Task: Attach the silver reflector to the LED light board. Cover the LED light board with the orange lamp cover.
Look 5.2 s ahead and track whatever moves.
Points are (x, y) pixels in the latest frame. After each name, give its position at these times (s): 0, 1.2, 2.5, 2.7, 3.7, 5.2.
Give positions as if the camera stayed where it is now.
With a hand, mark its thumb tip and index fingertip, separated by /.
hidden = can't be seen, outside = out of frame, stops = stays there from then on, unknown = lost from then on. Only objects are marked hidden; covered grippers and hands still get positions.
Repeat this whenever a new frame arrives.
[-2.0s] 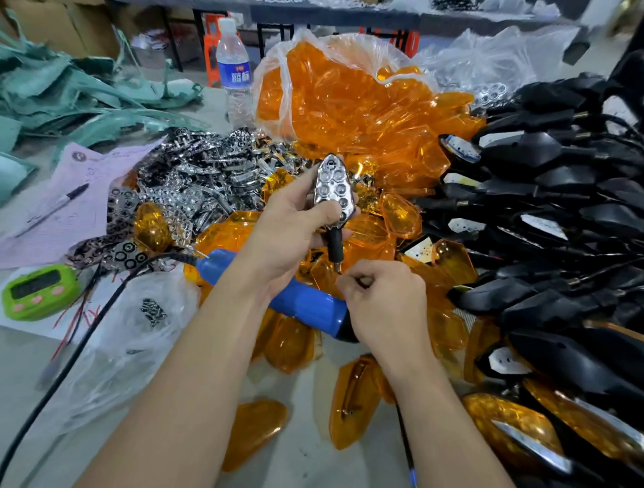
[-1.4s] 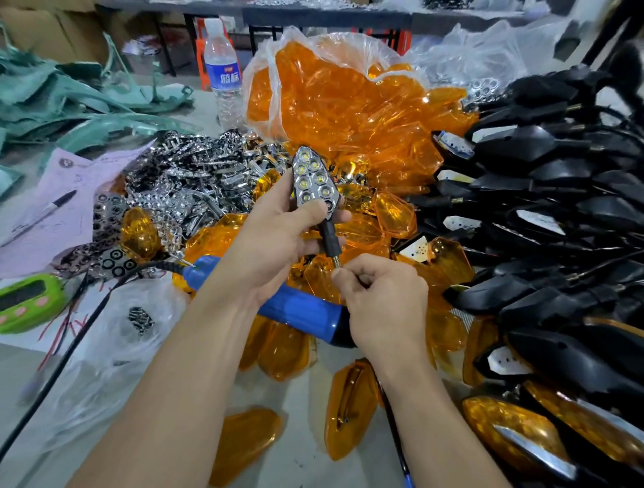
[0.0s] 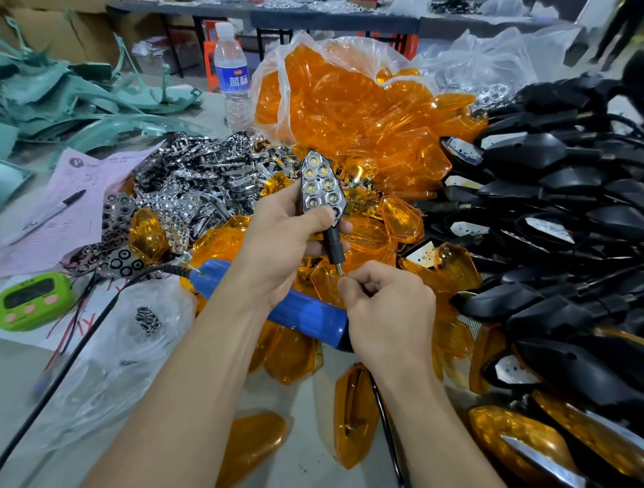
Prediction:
black turn signal housing with LED board and cable: (325, 201) (265, 228) (313, 231) (311, 231) (311, 229) (329, 250)
silver reflector with LED holes: (321, 185) (258, 204) (316, 217) (315, 217) hidden hidden
orange lamp cover with chrome trim: (355, 415) (344, 382) (328, 206) (325, 204) (326, 207) (313, 223)
left hand: (327, 214)/(333, 198) (270, 239)/(269, 240) (320, 233)/(310, 177) (318, 233)/(307, 172) (326, 231)/(307, 169) (302, 211)/(318, 196)
right hand: (342, 280)/(344, 294) (356, 351)/(354, 366) (327, 233)/(339, 206) (325, 234)/(341, 202) (327, 236)/(337, 201) (346, 224)/(345, 201)

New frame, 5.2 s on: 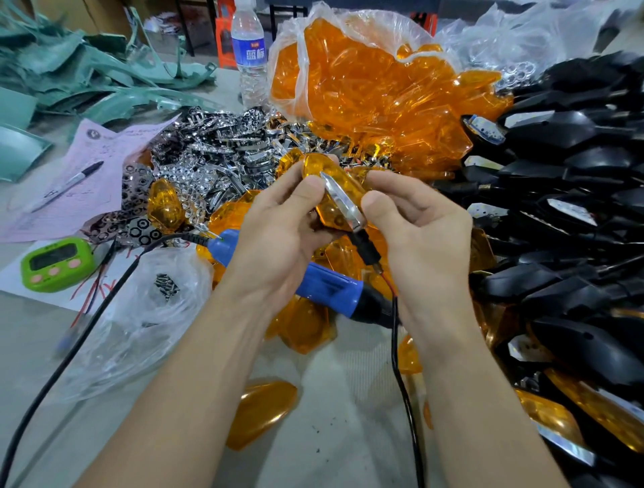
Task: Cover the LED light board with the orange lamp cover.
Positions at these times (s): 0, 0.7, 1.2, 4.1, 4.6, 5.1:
black turn signal housing with LED board and cable: (348, 221) (354, 198) (358, 196) (337, 237) (336, 239) (336, 230)
orange lamp cover with chrome trim: (333, 193) (335, 204) (336, 203) (351, 213) (337, 202) (325, 197)
left hand: (322, 181)/(338, 167) (311, 183)/(322, 169) (306, 165)/(342, 168) (337, 190)/(345, 163) (340, 194)/(358, 191) (309, 191)/(344, 177)
right hand: (366, 195)/(367, 171) (355, 215)/(355, 170) (343, 219)/(348, 172) (361, 211)/(317, 212) (350, 222)/(316, 204) (344, 223)/(318, 190)

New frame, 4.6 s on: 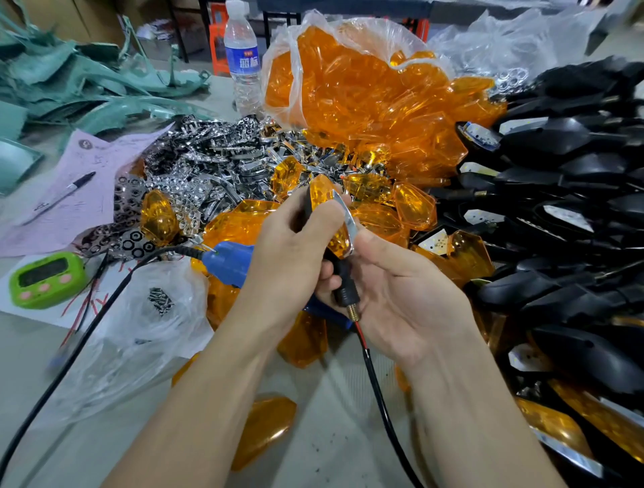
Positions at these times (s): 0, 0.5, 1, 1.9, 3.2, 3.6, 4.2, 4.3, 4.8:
black turn signal housing with LED board and cable: (332, 252) (332, 242) (362, 232) (353, 225) (349, 239) (335, 216) (110, 245) (81, 265) (75, 300)
orange lamp cover with chrome trim: (333, 213) (320, 209) (336, 216) (336, 238) (368, 223) (344, 193) hidden hidden hidden
left hand: (336, 206)/(353, 202) (304, 202)/(340, 188) (340, 214)/(346, 183) (341, 249)/(344, 187) (333, 196)/(366, 200) (328, 190)/(334, 207) (109, 200)/(117, 224) (75, 224)/(77, 240) (53, 240)/(86, 258)
right hand: (347, 234)/(312, 215) (340, 235)/(314, 202) (377, 227)/(357, 202) (345, 260)/(342, 200) (358, 218)/(331, 240) (336, 221)/(319, 232) (170, 259)/(171, 300) (187, 279)/(168, 295) (165, 288)/(156, 294)

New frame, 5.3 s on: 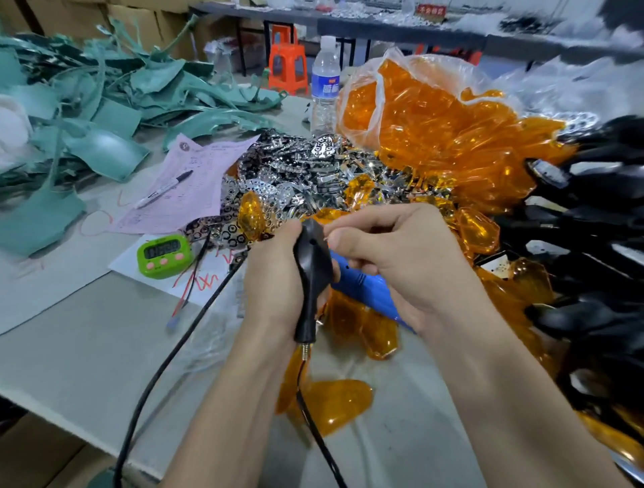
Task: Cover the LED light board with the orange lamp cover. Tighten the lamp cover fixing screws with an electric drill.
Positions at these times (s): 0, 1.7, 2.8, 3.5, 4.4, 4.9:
black turn signal housing with LED board and cable: (313, 264) (240, 212) (338, 259) (339, 258) (326, 235) (378, 220)
blue electric screwdriver: (364, 289) (563, 132) (517, 188) (511, 193) (536, 171) (391, 219)
left hand: (297, 218)/(328, 249) (239, 184)/(269, 197) (336, 226)/(339, 253) (320, 228)/(336, 267) (323, 195)/(321, 231) unknown
right hand: (328, 246)/(326, 240) (469, 170)/(513, 142) (471, 178)/(488, 166) (452, 192)/(442, 182) (467, 158)/(501, 127) (389, 240)/(404, 224)

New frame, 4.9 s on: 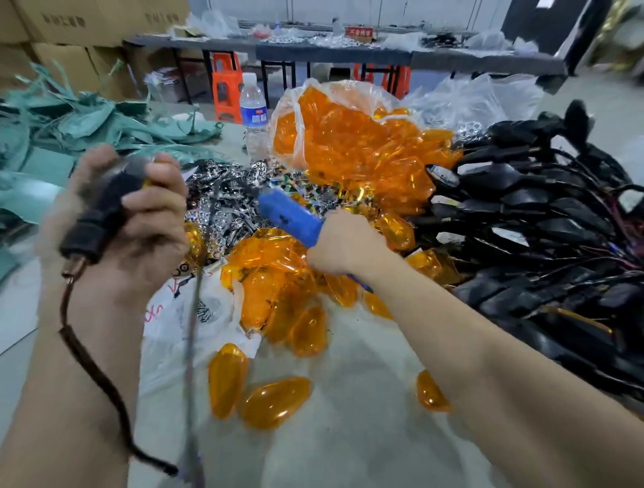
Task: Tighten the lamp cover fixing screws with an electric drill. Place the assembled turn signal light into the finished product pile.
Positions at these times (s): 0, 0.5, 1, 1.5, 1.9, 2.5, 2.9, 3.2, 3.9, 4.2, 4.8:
black turn signal housing with LED board and cable: (288, 236) (339, 210) (574, 286) (615, 459) stops
orange lamp cover with chrome trim: hidden (327, 228) (556, 299) (560, 427) stops
blue electric screwdriver: (312, 231) (321, 310) stops
orange lamp cover: hidden hidden hidden hidden hidden hidden hidden (379, 236) (292, 229) (300, 228) (315, 243)
right hand: (312, 250)/(325, 234) (357, 220)/(346, 254) (643, 290)/(625, 307) (639, 303)/(591, 308) (484, 297)/(460, 285) (427, 262)/(416, 261) (401, 300)/(396, 270) (365, 212)/(375, 217) (345, 211)/(332, 213) (334, 216)/(328, 216) (344, 256)/(338, 275)

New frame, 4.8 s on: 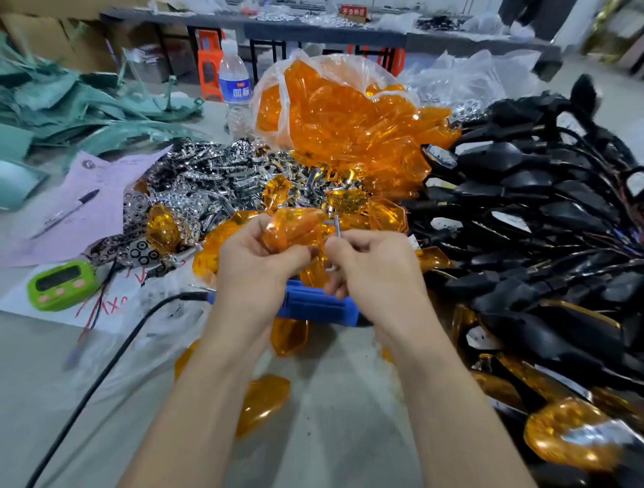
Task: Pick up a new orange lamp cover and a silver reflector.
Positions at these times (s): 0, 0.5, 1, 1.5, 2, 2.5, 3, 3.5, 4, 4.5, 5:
orange lamp cover: (296, 228) (341, 336) (326, 349) (340, 346) (335, 345) (341, 340) (345, 383) (325, 371) stops
narrow silver reflector strip: (336, 227) (368, 314) (352, 348) (351, 352) (339, 350) (339, 343) (364, 393) (336, 367) stops
left hand: (310, 258)/(298, 243) (335, 326)/(344, 344) (323, 359)/(328, 341) (332, 353)/(338, 348) (337, 357)/(338, 336) (345, 360)/(346, 336) (330, 383)/(335, 341) (243, 343)/(241, 296) (245, 247)/(252, 246) (264, 224)/(265, 202) (348, 228)/(352, 196)
right hand: (328, 243)/(322, 264) (352, 339)/(350, 322) (341, 362)/(352, 349) (347, 365)/(352, 341) (347, 377)/(362, 330) (347, 374)/(342, 364) (368, 400)/(347, 391) (343, 382)/(333, 332) (290, 230)/(278, 236) (310, 190)/(312, 186) (440, 218)/(427, 210)

